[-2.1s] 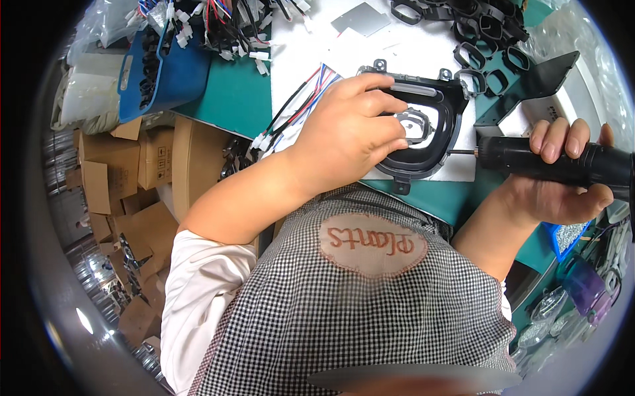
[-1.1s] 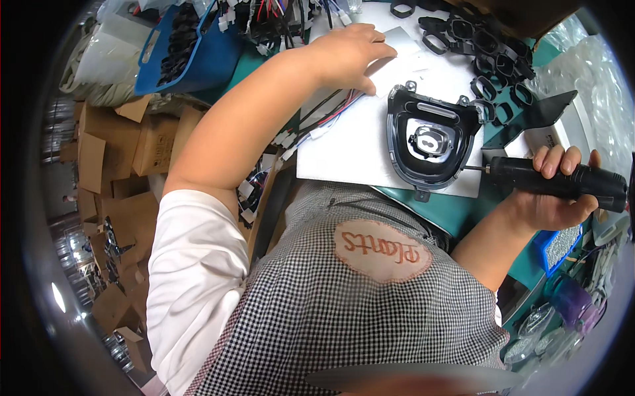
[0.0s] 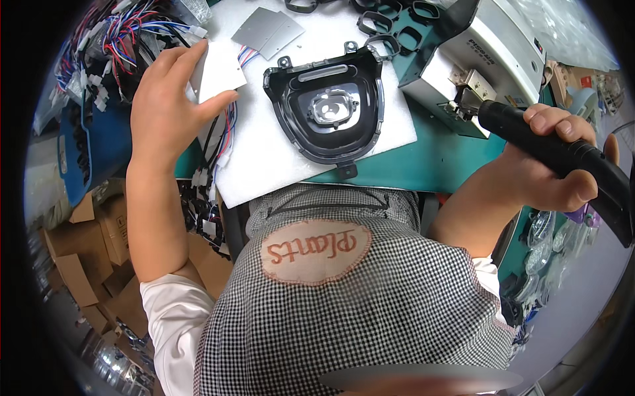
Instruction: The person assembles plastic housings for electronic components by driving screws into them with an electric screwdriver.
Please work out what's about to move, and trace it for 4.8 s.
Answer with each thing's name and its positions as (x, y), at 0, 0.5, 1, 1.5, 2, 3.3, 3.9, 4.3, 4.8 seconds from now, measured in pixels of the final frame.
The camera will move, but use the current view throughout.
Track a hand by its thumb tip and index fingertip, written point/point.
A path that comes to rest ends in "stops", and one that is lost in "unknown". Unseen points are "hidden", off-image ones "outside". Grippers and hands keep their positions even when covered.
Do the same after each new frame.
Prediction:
black electric screwdriver: (556, 150) (548, 122) (511, 132) (482, 98) (453, 90) (547, 126) (465, 114) (414, 98) (374, 99)
black plastic housing: (327, 109) (327, 109) (327, 109) (327, 109) (327, 109) (363, 117) (344, 116) stops
metal plate with wires: (220, 71) (183, 76) (316, 105) (339, 102) (345, 102) (352, 105) (361, 105) (362, 100) (367, 98)
left hand: (219, 94)/(206, 42) (185, 108)/(177, 50) (325, 132)/(304, 72) (343, 125)/(326, 69) (348, 127)/(336, 71) (346, 133)/(351, 75) (347, 134)/(342, 77) (350, 134)/(345, 75) (360, 130)/(354, 74)
right hand: (588, 218)/(610, 137) (589, 140)/(577, 74) (601, 248)/(611, 92) (585, 203)/(575, 34) (546, 200)/outside (603, 162)/(589, 91) (576, 226)/(565, 26) (537, 239)/outside (448, 218)/outside

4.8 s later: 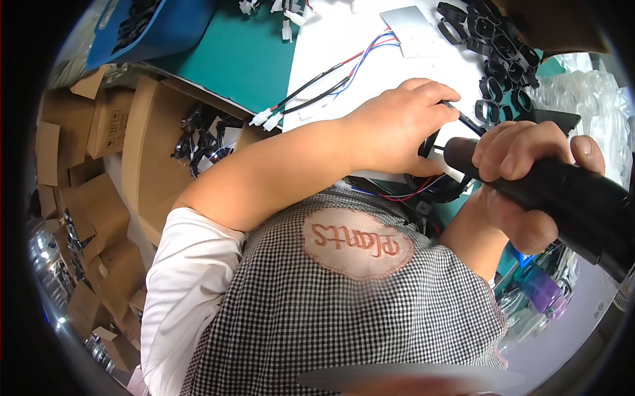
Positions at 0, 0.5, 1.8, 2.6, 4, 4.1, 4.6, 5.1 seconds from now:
black electric screwdriver: (541, 188) (562, 211) (557, 180) (564, 199) (581, 210) (581, 208) (574, 203) (561, 198)
black plastic housing: (449, 153) (337, 94) hidden hidden hidden hidden hidden hidden
metal plate with wires: (452, 142) (336, 73) hidden hidden hidden hidden hidden hidden
black plastic housing: hidden hidden hidden (493, 15) (433, 125) stops
left hand: (430, 163)/(455, 117) (296, 109)/(306, 39) outside (441, 4)/(460, 7) (620, 163)/(627, 148) (621, 164)/(629, 150) unknown
right hand: (529, 275)/(588, 141) (590, 305)/(622, 219) (564, 206)/(573, 150) (578, 242)/(588, 170) (574, 244)/(580, 172) (575, 243)/(581, 170) (578, 233)/(582, 166) (581, 236)/(589, 172)

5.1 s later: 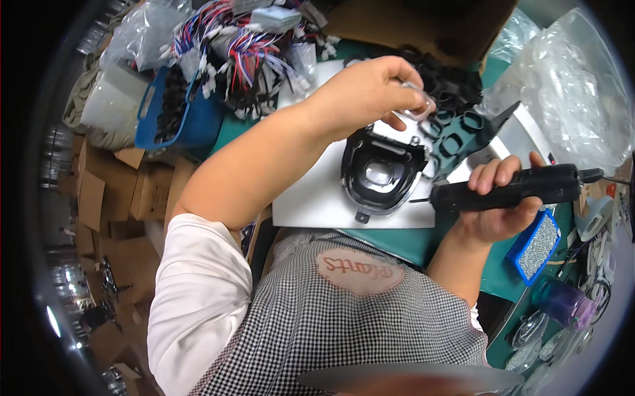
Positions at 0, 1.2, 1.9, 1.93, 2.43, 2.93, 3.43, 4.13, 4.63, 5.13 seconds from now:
black electric screwdriver: (506, 189) (496, 186) (492, 188) (492, 189) (499, 187) (501, 190) (499, 186) (491, 188) (493, 190) (499, 191)
clear plastic lens: (417, 103) (383, 174) (386, 175) (386, 175) (380, 172) stops
black plastic ring: hidden hidden hidden hidden hidden (409, 96) (391, 133) (386, 172) (386, 174) (380, 171)
left hand: (429, 101)/(425, 93) (375, 206)/(384, 177) (368, 206)/(389, 179) (369, 206)/(388, 178) (398, 120)/(400, 101) (417, 110)/(404, 93) (377, 142)/(380, 135) (369, 181)/(371, 175) (371, 183)/(373, 177) (342, 113)/(358, 82)

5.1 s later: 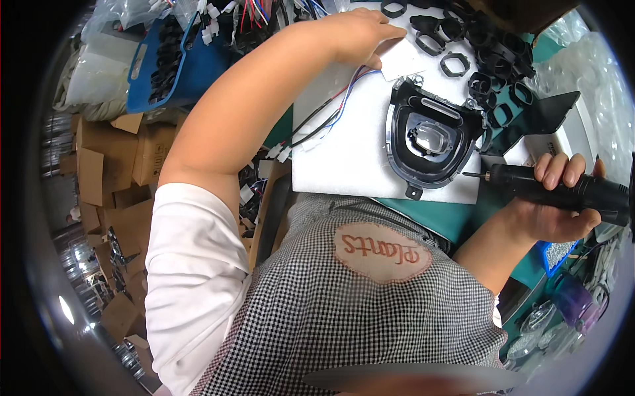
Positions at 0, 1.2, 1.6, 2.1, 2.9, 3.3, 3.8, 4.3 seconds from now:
black electric screwdriver: (558, 189) (576, 243) (560, 234) (547, 203) (532, 193) (557, 199) (585, 239) (551, 208)
black plastic housing: (433, 136) (433, 136) (433, 136) (433, 136) (433, 136) (433, 136) (449, 150) (431, 143)
metal plate with wires: (400, 61) (351, 40) (393, 112) (437, 138) (447, 144) (444, 138) (436, 132) (434, 129)
left hand: (378, 61)/(398, 28) (344, 67)/(342, 17) (367, 147)/(405, 79) (428, 158)/(441, 108) (430, 159)/(451, 114) (428, 157)/(447, 110) (421, 153)/(445, 106) (409, 148)/(426, 93)
right hand: (594, 238)/(600, 161) (584, 311)/(621, 242) (577, 328)/(626, 230) (572, 322)/(629, 193) (545, 287)/(599, 145) (594, 275)/(615, 185) (609, 280)/(624, 232) (584, 310)/(625, 192)

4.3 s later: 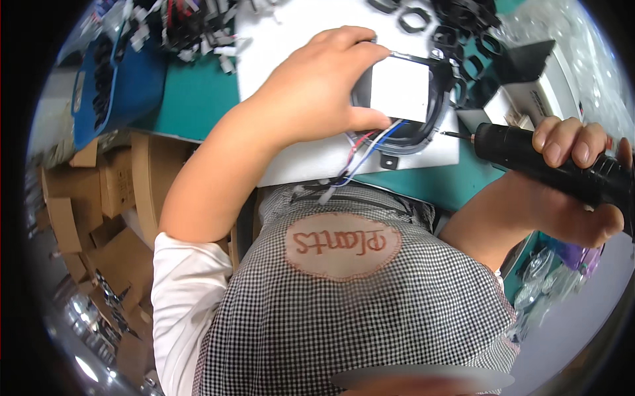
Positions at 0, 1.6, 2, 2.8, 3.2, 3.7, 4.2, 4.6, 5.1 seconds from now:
black electric screwdriver: (552, 161) (531, 108) (577, 161) (408, 85) (411, 98) (491, 139) (478, 124) (469, 114) (456, 105)
black plastic housing: (402, 104) (419, 101) outside outside (96, 125) (112, 112) (174, 192) (195, 175) hidden
metal plate with wires: (400, 89) (411, 91) hidden hidden (81, 147) (94, 119) (166, 198) hidden hidden
metal plate with wires: (343, 22) (343, 22) (343, 22) (371, 46) (380, 46) (483, 42) (462, 39) (447, 37) (416, 66)
left hand: (375, 115)/(385, 51) (388, 115)/(399, 56) (240, 8)/outside (150, 8)/outside (112, 144)/(79, 153) (116, 119)/(93, 129) (172, 188)/(179, 192) (172, 204)/(180, 198) (308, 53)/(302, 10)
right hand: (600, 266)/(629, 143) (599, 174)/(581, 46) unknown

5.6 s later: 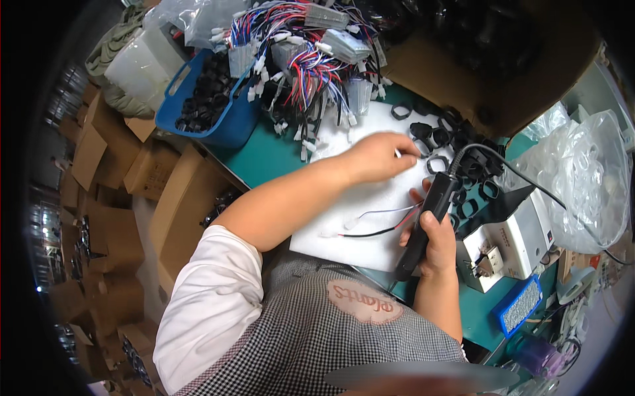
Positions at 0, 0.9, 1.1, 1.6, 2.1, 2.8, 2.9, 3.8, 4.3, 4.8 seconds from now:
black electric screwdriver: (429, 223) (434, 221) (435, 224) (478, 243) (497, 292) (511, 318) (506, 320) (504, 307) (501, 291) (486, 280)
metal plate with wires: (425, 203) (435, 191) stops
black plastic housing: hidden hidden hidden (449, 147) (376, 171) (370, 186) stops
clear plastic lens: hidden hidden hidden hidden hidden hidden hidden (584, 144) (437, 166) (360, 164)
left hand: (414, 164)/(418, 154) (451, 30)/(438, 27) (456, 31)/(443, 25) (421, 158)/(423, 141) (383, 216)/(386, 202) (536, 188)/(541, 183) (570, 183)/(572, 176) (580, 157)/(574, 148) (443, 172)/(438, 153) (364, 157)/(365, 149)
right hand: (427, 216)/(425, 188) (414, 241)/(418, 214) (416, 244)/(418, 208) (475, 272)/(453, 203) (501, 330)/(518, 260) (496, 355)/(512, 318) (490, 358)/(504, 319) (478, 352)/(493, 291) (490, 331)/(509, 270) (488, 324)/(504, 250)

